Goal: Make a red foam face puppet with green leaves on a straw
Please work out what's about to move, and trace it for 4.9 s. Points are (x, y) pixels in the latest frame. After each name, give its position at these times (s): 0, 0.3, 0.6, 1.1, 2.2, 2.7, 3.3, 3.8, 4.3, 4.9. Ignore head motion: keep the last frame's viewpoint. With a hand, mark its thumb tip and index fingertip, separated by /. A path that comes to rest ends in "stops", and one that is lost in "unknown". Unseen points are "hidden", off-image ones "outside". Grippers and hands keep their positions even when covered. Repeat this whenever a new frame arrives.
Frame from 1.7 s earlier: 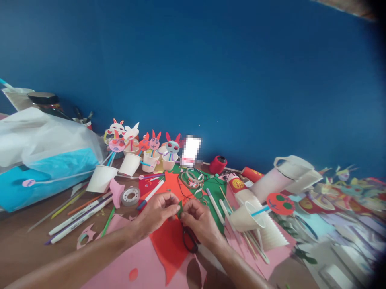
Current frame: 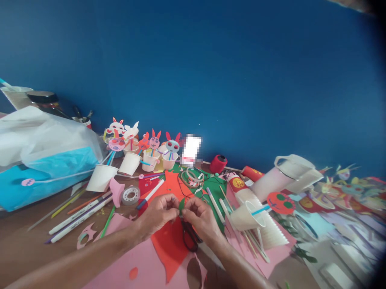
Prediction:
small green foam leaf: (182, 206) (182, 206) (183, 205) (182, 206) (182, 206) (182, 206) (183, 205) (182, 204) (195, 193) (220, 184)
left hand: (178, 211)/(177, 210) (178, 212)/(178, 211) (179, 213)/(178, 210) (179, 213)/(179, 210) (178, 214)/(178, 212) (177, 214)/(178, 212) (179, 210)/(178, 208) (179, 209)/(177, 207) (169, 187)/(169, 190) (150, 164)/(150, 166)
right hand: (183, 210)/(187, 212) (184, 210)/(187, 213) (184, 209)/(188, 212) (183, 209)/(187, 213) (183, 210)/(187, 213) (183, 211)/(186, 213) (184, 209)/(188, 211) (188, 202)/(188, 209) (196, 196)/(198, 199) (219, 186)/(220, 189)

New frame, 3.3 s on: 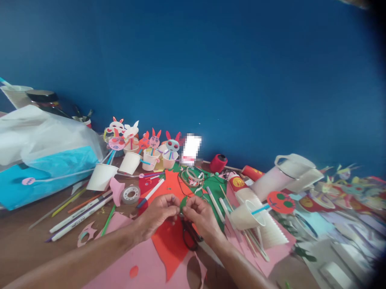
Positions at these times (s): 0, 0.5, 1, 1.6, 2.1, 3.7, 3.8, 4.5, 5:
small green foam leaf: (183, 204) (182, 203) (195, 192) (220, 183) (233, 180) (231, 181) (221, 185) (183, 206) (182, 206)
left hand: (179, 209)/(178, 207) (179, 208)/(177, 206) (169, 186)/(169, 189) (150, 163)/(150, 165) (160, 176)/(155, 184) unknown
right hand: (184, 208)/(188, 210) (188, 201)/(188, 209) (196, 195)/(198, 198) (219, 185)/(220, 188) (232, 182)/(233, 182) (229, 185)/(231, 184) (220, 188)/(221, 188) (184, 208)/(185, 210) (184, 207)/(186, 210)

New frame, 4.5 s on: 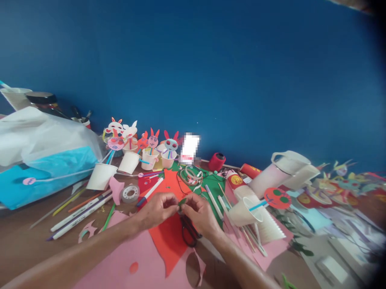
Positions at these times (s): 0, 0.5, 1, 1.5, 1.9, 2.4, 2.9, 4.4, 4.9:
small green foam leaf: (182, 203) (180, 203) (180, 203) (183, 202) (182, 202) (182, 202) (182, 202) (208, 181) (200, 185)
left hand: (178, 208)/(176, 211) (177, 206)/(177, 209) (180, 206)/(175, 210) (180, 206)/(179, 213) (180, 206)/(179, 213) (181, 207)/(180, 212) (180, 207)/(181, 212) (149, 172)/(149, 176) (151, 180)/(149, 185)
right hand: (182, 206)/(184, 208) (182, 205)/(185, 208) (181, 205)/(184, 207) (183, 203)/(186, 205) (183, 203)/(186, 206) (183, 203)/(187, 207) (183, 203)/(186, 207) (210, 184)/(211, 185) (202, 187)/(204, 189)

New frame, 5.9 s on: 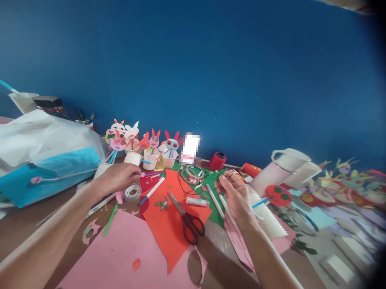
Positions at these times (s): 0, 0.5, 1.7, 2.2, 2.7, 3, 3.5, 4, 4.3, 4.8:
small green foam leaf: (220, 174) (220, 176) hidden hidden hidden hidden (216, 211) hidden hidden hidden
right hand: (221, 176)/(222, 178) (220, 181)/(222, 182) (191, 222)/(187, 220) (195, 214)/(193, 214) (189, 223)/(186, 222) (201, 208)/(198, 206) (208, 204)/(206, 202) (194, 219)/(190, 220) (191, 224)/(187, 225) (192, 222)/(189, 224)

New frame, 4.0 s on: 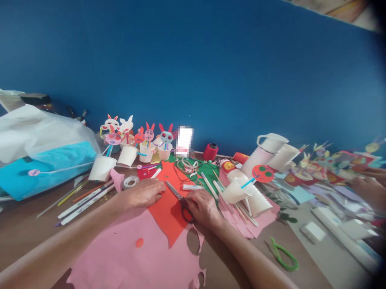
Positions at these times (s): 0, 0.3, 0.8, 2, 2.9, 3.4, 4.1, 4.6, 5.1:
small green foam leaf: hidden hidden hidden (215, 203) (162, 213) (160, 216) (182, 167) stops
paper cup with red foam face on a blue straw: (242, 188) (242, 188) (242, 188) (213, 185) (158, 196) (157, 198) (156, 196) stops
left hand: (161, 196)/(159, 199) (163, 197)/(158, 201) (165, 197)/(159, 202) (160, 161)/(163, 163) (166, 167)/(170, 160) (169, 168)/(171, 169) (167, 165)/(170, 163) (167, 164)/(167, 159) (167, 168)/(169, 162)
right hand: (190, 200)/(187, 202) (187, 204)/(184, 206) (189, 202)/(186, 204) (219, 204)/(215, 206) (165, 215)/(162, 213) (164, 216)/(161, 216) (182, 167)/(185, 172) stops

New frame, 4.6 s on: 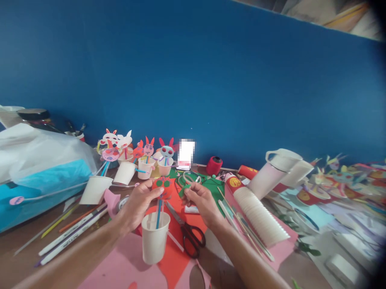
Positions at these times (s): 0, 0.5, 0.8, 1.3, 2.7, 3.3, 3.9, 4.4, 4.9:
small green foam leaf: (184, 190) (184, 191) (184, 191) (184, 191) (183, 192) (183, 189) (176, 180) (176, 179) (174, 182)
right hand: (185, 188)/(188, 195) (185, 189)/(188, 195) (185, 189)/(188, 196) (185, 190)/(188, 197) (183, 192)/(187, 198) (183, 188)/(187, 193) (177, 179)/(180, 183) stops

